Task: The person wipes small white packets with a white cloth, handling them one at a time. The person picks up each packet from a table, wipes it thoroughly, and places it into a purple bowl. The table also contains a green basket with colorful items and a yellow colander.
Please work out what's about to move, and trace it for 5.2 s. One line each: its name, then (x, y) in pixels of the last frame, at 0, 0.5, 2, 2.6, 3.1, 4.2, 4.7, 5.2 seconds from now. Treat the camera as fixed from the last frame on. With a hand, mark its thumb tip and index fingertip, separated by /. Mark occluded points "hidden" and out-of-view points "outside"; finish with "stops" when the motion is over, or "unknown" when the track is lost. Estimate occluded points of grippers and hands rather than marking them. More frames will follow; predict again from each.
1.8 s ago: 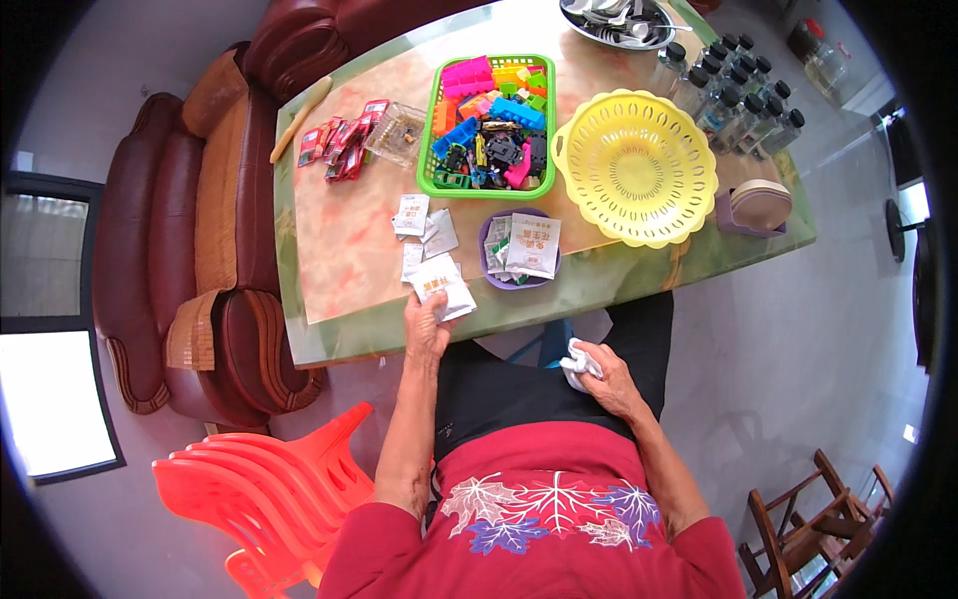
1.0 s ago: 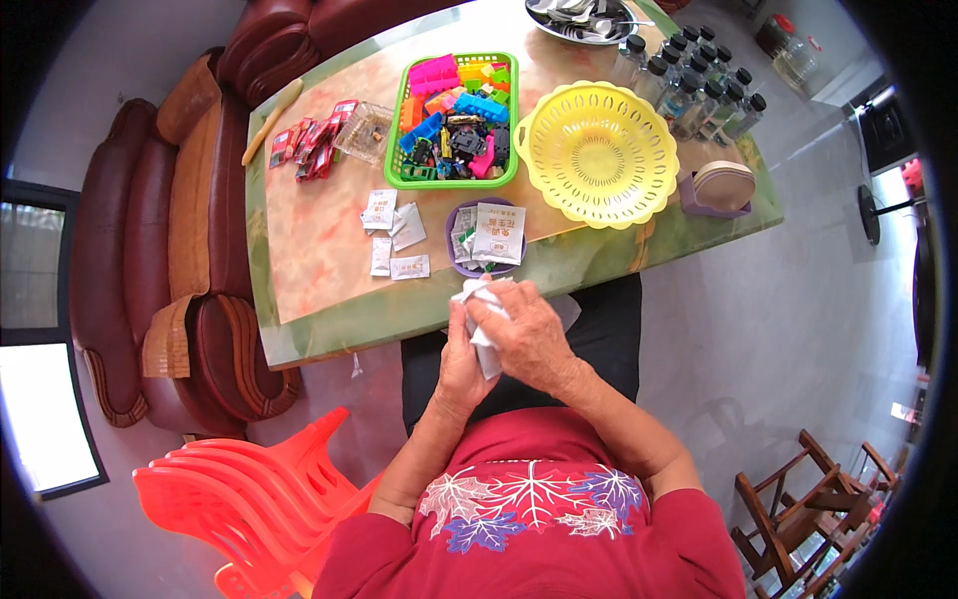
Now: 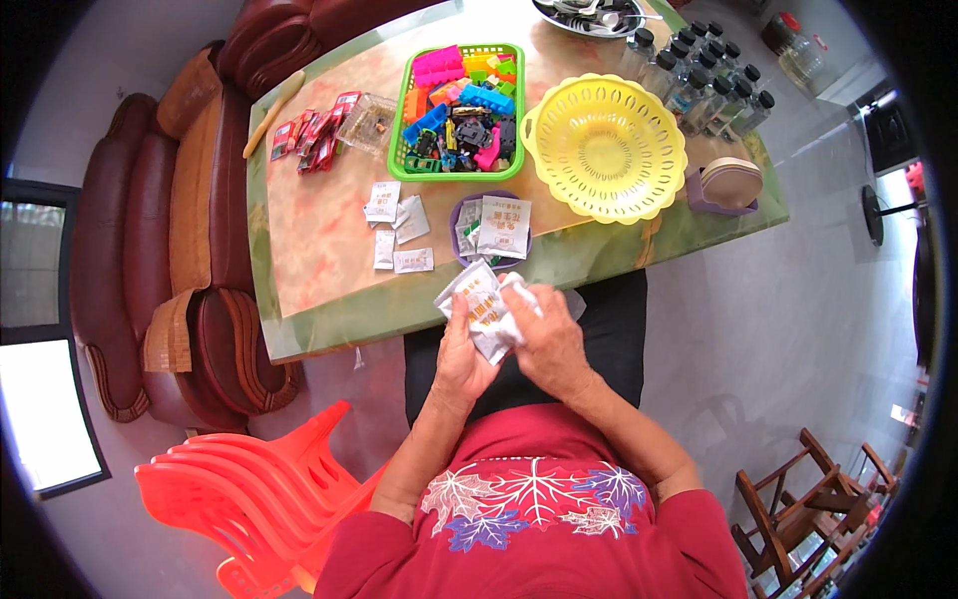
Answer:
white cloth: (516, 307) (536, 297) (469, 325) (476, 332) (480, 369) (491, 373) (528, 367) (536, 363)
large white packet with orange print: (477, 308) (481, 307) (477, 295) (481, 297) (459, 309) (461, 277) (510, 224) (504, 232)
left hand: (455, 293)/(494, 276) (447, 292)/(485, 269) (441, 305)/(486, 267) (452, 301)/(494, 273) (433, 291)/(461, 264) (483, 287)/(449, 246) (530, 238)/(490, 195) (439, 250)/(408, 232)
right hand: (519, 336)/(505, 296) (537, 321)/(527, 281) (470, 351)/(454, 322) (482, 347)/(462, 306) (490, 384)/(473, 342) (489, 388)/(476, 359) (529, 379)/(519, 345) (542, 374)/(527, 342)

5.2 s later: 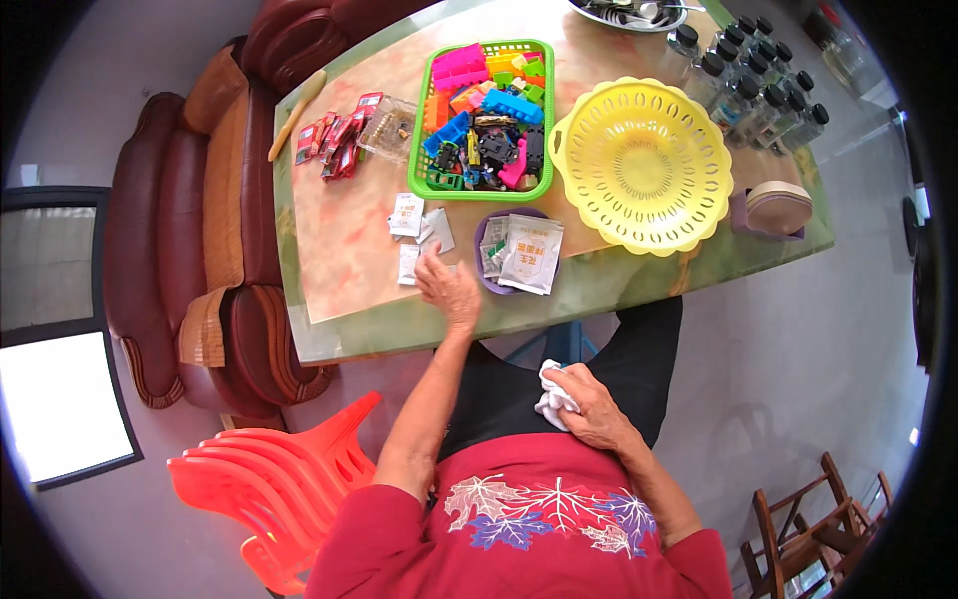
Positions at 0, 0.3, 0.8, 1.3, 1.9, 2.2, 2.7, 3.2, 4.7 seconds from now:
white cloth: (554, 395) (550, 396) (537, 367) (531, 328) (533, 358) (511, 359) (507, 346) (533, 364) (502, 357)
small narrow white packet: (440, 281) (440, 282) (497, 347) (531, 384) (514, 346) (500, 333) (495, 347) (488, 363) hidden
left hand: (467, 263)/(434, 245) (451, 292)/(435, 273) (494, 320)/(496, 323) (522, 347)/(551, 334) (497, 331)/(524, 315) (489, 330)/(517, 310) (496, 330)/(515, 317) (447, 327)/(506, 304) (482, 330)/(522, 308)
right hand: (559, 407)/(546, 373) (556, 407)/(541, 374) (545, 379)/(534, 339) (528, 347)/(526, 313) (537, 377)/(520, 339) (528, 375)/(500, 344) (520, 369)/(506, 337) (534, 381)/(526, 344) (514, 377)/(493, 341)

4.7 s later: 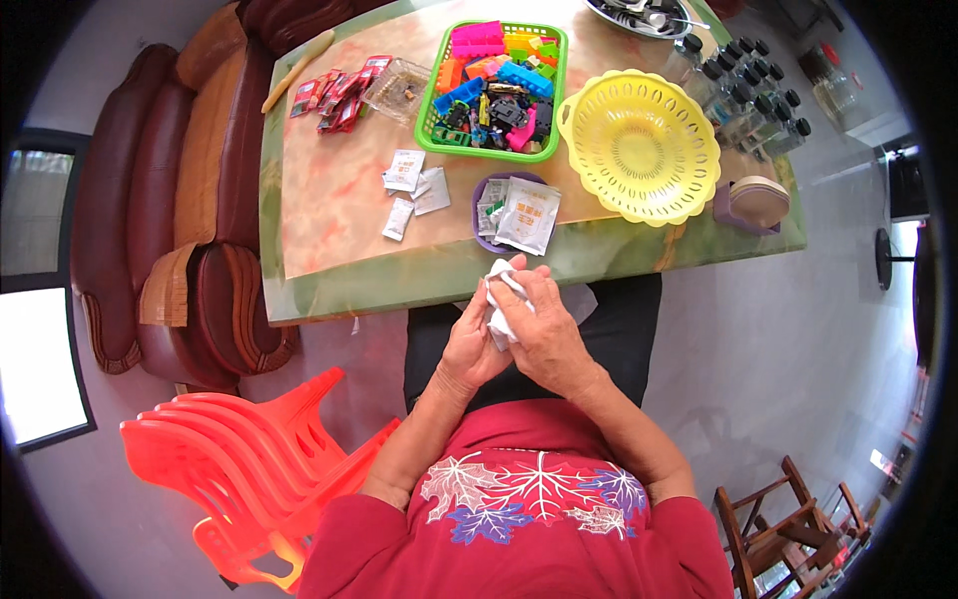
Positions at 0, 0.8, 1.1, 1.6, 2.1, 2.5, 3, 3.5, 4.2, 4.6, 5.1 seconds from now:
white cloth: (503, 304) (522, 320) (544, 319) (524, 306) (530, 335) (532, 333) (532, 334) (524, 332) (497, 297) (512, 289) (529, 349)
small narrow white packet: hidden hidden (518, 316) (505, 291) (474, 231) (501, 197) (492, 196) stops
small narrow white packet: (397, 219) (397, 219) (397, 219) (397, 219) (397, 219) (397, 219) (401, 208) (421, 240) hidden hidden (491, 279)
left hand: (482, 278)/(522, 261) (497, 292)/(522, 273) (518, 306)/(524, 295) (503, 295)/(508, 282) (471, 224)/(466, 217) (495, 196)/(490, 190) (428, 208)/(396, 201) (431, 234)/(430, 230) (477, 285)/(502, 274) (486, 283)/(512, 274) (481, 274)/(496, 257)
right hand: (512, 328)/(497, 285) (528, 344)/(518, 301) (553, 337)/(536, 301) (540, 323)/(526, 284) (534, 353)/(522, 321) (537, 351)/(522, 317) (542, 347)/(522, 316) (535, 344)/(515, 313) (509, 319)/(488, 285) (514, 303)/(506, 257) (534, 359)/(512, 323)

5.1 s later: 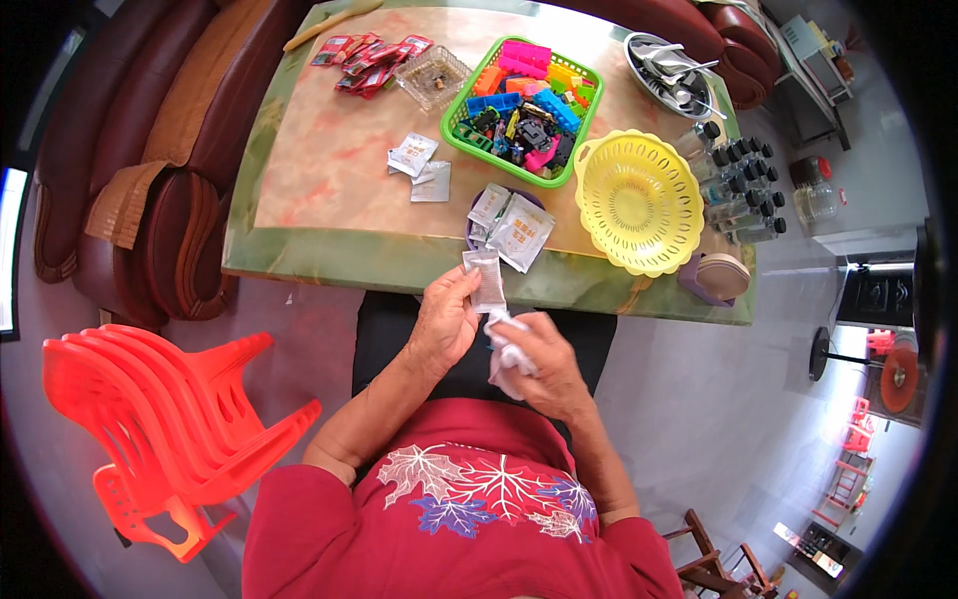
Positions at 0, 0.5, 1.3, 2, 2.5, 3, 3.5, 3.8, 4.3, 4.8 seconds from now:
white cloth: (507, 353) (524, 342) (482, 328) (500, 314) (484, 334) (500, 349) (505, 349) (504, 343) (518, 330) (503, 289)
small narrow white packet: (485, 280) (475, 274) (491, 280) (478, 288) (449, 271) (484, 208) stops
medium white packet with orange print: (413, 154) (413, 154) (413, 154) (413, 154) (413, 154) (413, 154) (413, 154) (419, 153) (409, 165) (539, 257)
left hand: (475, 273)/(491, 261) (459, 261)/(473, 246) (453, 254)/(515, 263) (453, 254)/(506, 258) (445, 268)/(446, 262) (481, 210)/(476, 203) (430, 186)/(400, 157) (427, 177)/(411, 156) (396, 175)/(405, 181) (493, 268)/(524, 258)
right hand: (508, 364)/(498, 326) (522, 351)/(518, 312) (482, 345)/(475, 308) (497, 325)/(494, 280) (482, 353)/(479, 317) (504, 359)/(499, 326) (503, 357)/(501, 324) (503, 351)/(502, 322) (520, 335)/(524, 301) (500, 309)/(513, 265)

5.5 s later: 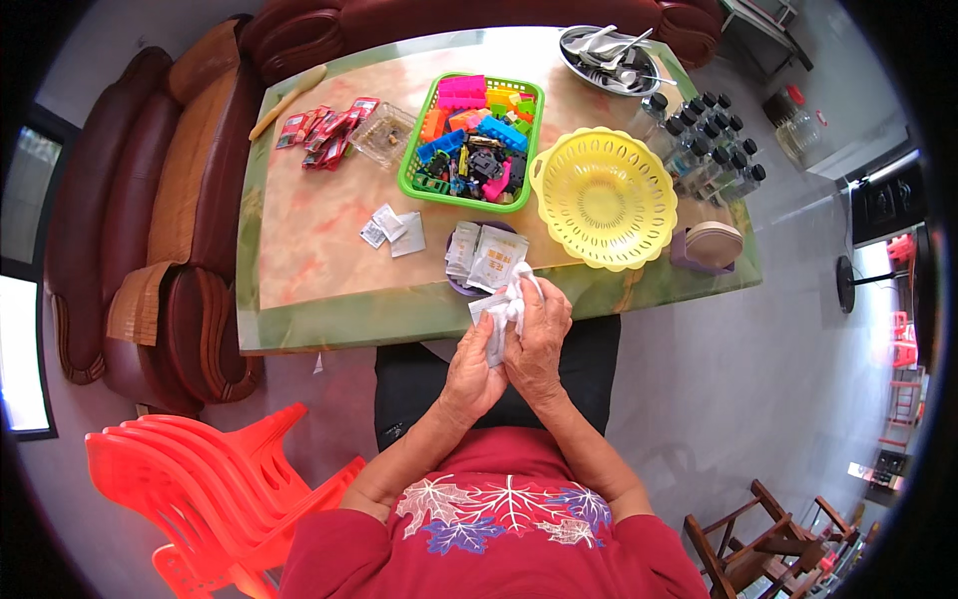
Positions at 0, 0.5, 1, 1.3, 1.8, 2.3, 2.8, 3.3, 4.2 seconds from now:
white cloth: (518, 297) (493, 315) (504, 340) (474, 336) (469, 352) (476, 360) (472, 346) (487, 383) (494, 384)
medium white packet with orange print: (488, 317) (478, 308) (485, 301) (466, 303) (474, 309) (465, 308) (462, 312) (441, 290) (460, 246)
left hand: (483, 313)/(507, 293) (469, 306)/(501, 289) (472, 303)/(476, 292) (432, 305)/(482, 284) (437, 300)/(494, 287) (435, 297)/(474, 279) (459, 311)/(487, 302) (439, 283)/(431, 273) (452, 246)/(444, 234)
right hand: (507, 320)/(526, 279) (498, 328)/(498, 293) (508, 321)/(497, 299) (476, 351)/(474, 312) (474, 364)/(459, 334) (480, 368)/(478, 328) (477, 356)/(467, 321) (489, 391)/(477, 366) (500, 390)/(486, 364)

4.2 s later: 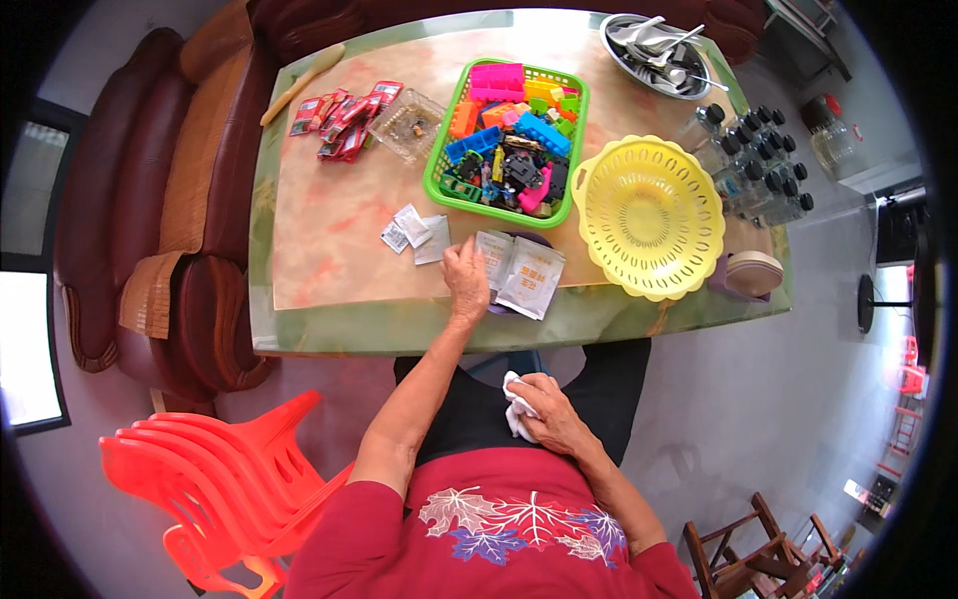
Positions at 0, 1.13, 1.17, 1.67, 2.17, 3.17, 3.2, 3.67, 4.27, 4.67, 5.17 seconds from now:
white cloth: (518, 407) (521, 405) (521, 404) (525, 328) (526, 344) (548, 375) (548, 375) (538, 376) (550, 408) (518, 387) (503, 395)
small narrow white packet: (412, 226) (370, 232) (373, 234) hidden hidden (546, 342) (546, 343) (536, 336) (502, 359) (504, 352) (486, 340)
left hand: (481, 251)/(473, 237) (368, 238)/(368, 242) (374, 242)/(375, 243) (510, 332)/(522, 307) (511, 349)/(524, 316) (531, 356)/(527, 347) (534, 357)/(529, 348) (511, 348)/(542, 337) (490, 343)/(514, 321) (494, 345)/(525, 326) (478, 330)/(498, 318)
right hand: (523, 413)/(511, 387) (526, 409)/(514, 382) (526, 408)/(515, 380) (528, 350)/(529, 316) (529, 361)/(536, 327) (548, 349)/(547, 344) (551, 348)/(550, 344) (536, 375)/(549, 345) (540, 409)/(534, 376) (523, 401)/(515, 376) (506, 405)/(500, 379)

